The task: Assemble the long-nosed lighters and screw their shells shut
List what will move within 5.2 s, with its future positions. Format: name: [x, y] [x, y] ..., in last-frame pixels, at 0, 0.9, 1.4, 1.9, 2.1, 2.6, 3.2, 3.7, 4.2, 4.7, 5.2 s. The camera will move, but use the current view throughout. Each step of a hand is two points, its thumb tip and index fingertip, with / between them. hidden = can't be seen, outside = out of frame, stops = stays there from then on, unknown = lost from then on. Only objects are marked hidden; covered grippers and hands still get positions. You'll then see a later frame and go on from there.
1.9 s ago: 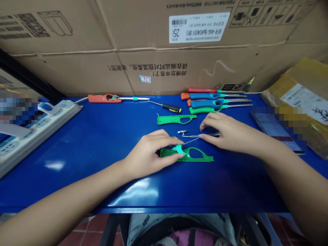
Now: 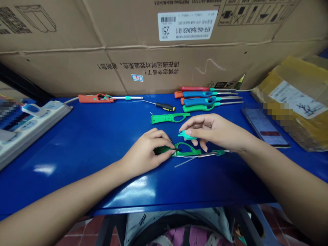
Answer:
metal nozzle tube with wires: [214, 153] [214, 153] [214, 153] [214, 153] [214, 153] [214, 153] [224, 144] [228, 138] [226, 138] [227, 138] hidden
teal plastic trigger: [187, 136] [184, 145] [182, 149] [182, 149] [182, 148] [180, 150] [181, 149] [183, 148] [181, 149] [182, 147] [184, 147]
left hand: [174, 151]/[177, 150] [171, 145]/[177, 141] [173, 148]/[180, 144] [173, 150]/[179, 141] [173, 159]/[176, 138] [172, 157]/[173, 147] [174, 157]/[171, 145] [173, 157]/[173, 146] [176, 158]/[173, 148] [174, 155]/[175, 147] [176, 155]/[178, 147]
right hand: [183, 133]/[181, 134] [180, 146]/[179, 142] [178, 151]/[177, 144] [176, 150]/[175, 143] [175, 147]/[176, 144] [175, 149]/[177, 147] [175, 150]/[174, 149] [180, 145]/[179, 147] [179, 146]/[177, 149] [177, 143]/[182, 146] [190, 148]/[184, 147]

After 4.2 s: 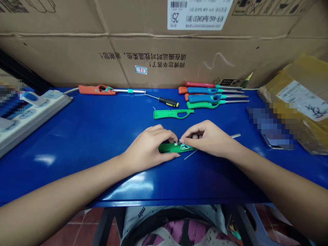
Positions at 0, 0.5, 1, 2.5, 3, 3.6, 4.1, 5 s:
metal nozzle tube with wires: [233, 137] [234, 137] hidden hidden [212, 144] [211, 146] [208, 147] hidden
left hand: [178, 154]/[176, 144] [177, 151]/[177, 144] [178, 152]/[180, 143] [178, 155]/[181, 145] [178, 156]/[181, 147] [177, 155]/[185, 143] [181, 155]/[187, 144] [178, 147]/[185, 142]
right hand: [182, 143]/[180, 145] [180, 139]/[185, 143] [193, 145]/[187, 143] [199, 148]/[197, 152] [199, 147]/[198, 154] [198, 154]/[195, 140] [194, 153]/[193, 148] [185, 148]/[183, 142]

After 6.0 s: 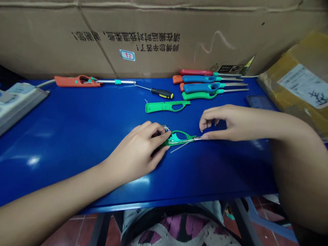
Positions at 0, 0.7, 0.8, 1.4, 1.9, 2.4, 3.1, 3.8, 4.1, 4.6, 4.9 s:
metal nozzle tube with wires: [201, 138] [211, 131] [210, 131] [211, 133] [203, 136] [203, 136] [196, 139] [193, 139] [192, 139] [201, 136] [200, 136]
left hand: [167, 146]/[173, 135] [168, 147]/[178, 138] [167, 147]/[178, 138] [167, 147]/[178, 138] [168, 146]/[178, 138] [168, 145]/[179, 138] [168, 145]/[180, 137] [168, 144]/[180, 136] [168, 144]/[180, 135] [172, 150]/[177, 134] [170, 148]/[173, 137]
right hand: [201, 137]/[202, 133] [207, 135]/[208, 139] [206, 134]/[207, 138] [202, 135]/[206, 141] [201, 135]/[205, 141] [201, 136]/[210, 140] [192, 137]/[199, 135] [191, 140]/[195, 136] [189, 139]/[194, 136] [184, 145]/[184, 139] [183, 143]/[183, 140]

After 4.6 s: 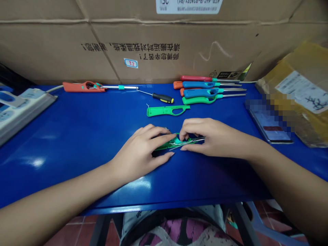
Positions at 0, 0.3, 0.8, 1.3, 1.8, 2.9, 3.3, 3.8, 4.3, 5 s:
metal nozzle tube with wires: [200, 139] [199, 140] [199, 141] [196, 141] [200, 142] [222, 134] stops
clear gas reservoir with valve: [163, 130] [163, 130] [163, 130] [163, 130] [163, 130] [154, 129] [164, 137] [165, 138] stops
left hand: [172, 153]/[177, 137] [170, 151]/[173, 141] [170, 151]/[174, 138] [168, 148]/[178, 141] [169, 152]/[180, 141] [156, 131]/[159, 128] [164, 141]/[169, 135] [165, 142]/[170, 137] stops
right hand: [184, 148]/[184, 143] [183, 146]/[183, 143] [182, 145]/[184, 144] [194, 140]/[201, 140] [190, 137]/[193, 137] [185, 134]/[183, 133] [183, 143]/[180, 142] [184, 138]/[183, 142] stops

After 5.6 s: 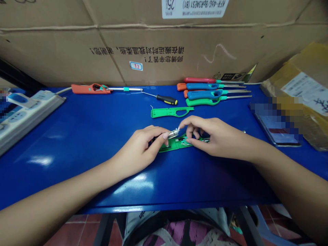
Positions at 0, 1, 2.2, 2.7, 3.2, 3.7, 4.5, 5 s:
left hand: [170, 135]/[170, 146] [169, 140]/[174, 135] [171, 142]/[176, 137] [173, 145]/[178, 139] [172, 143]/[177, 137] stops
right hand: [190, 140]/[179, 133] [189, 138]/[185, 140] [186, 136]/[182, 139] [185, 138]/[184, 143] [184, 138]/[183, 140] [183, 137]/[183, 141] [184, 138]/[183, 142] [185, 137]/[184, 139]

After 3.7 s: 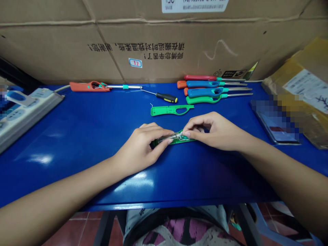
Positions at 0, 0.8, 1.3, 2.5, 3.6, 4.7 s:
clear gas reservoir with valve: [169, 137] [169, 138] [169, 136] [169, 137] [169, 137] [176, 130]
left hand: [172, 141]/[178, 136] [173, 140]/[179, 136] [173, 140]/[179, 134] [172, 142]/[178, 135] [173, 140]/[178, 134] [169, 149]/[169, 129]
right hand: [183, 134]/[183, 139] [184, 136]/[183, 140] [185, 135]/[184, 137] [182, 135]/[184, 139] [182, 133]/[184, 138] [182, 132]/[179, 132]

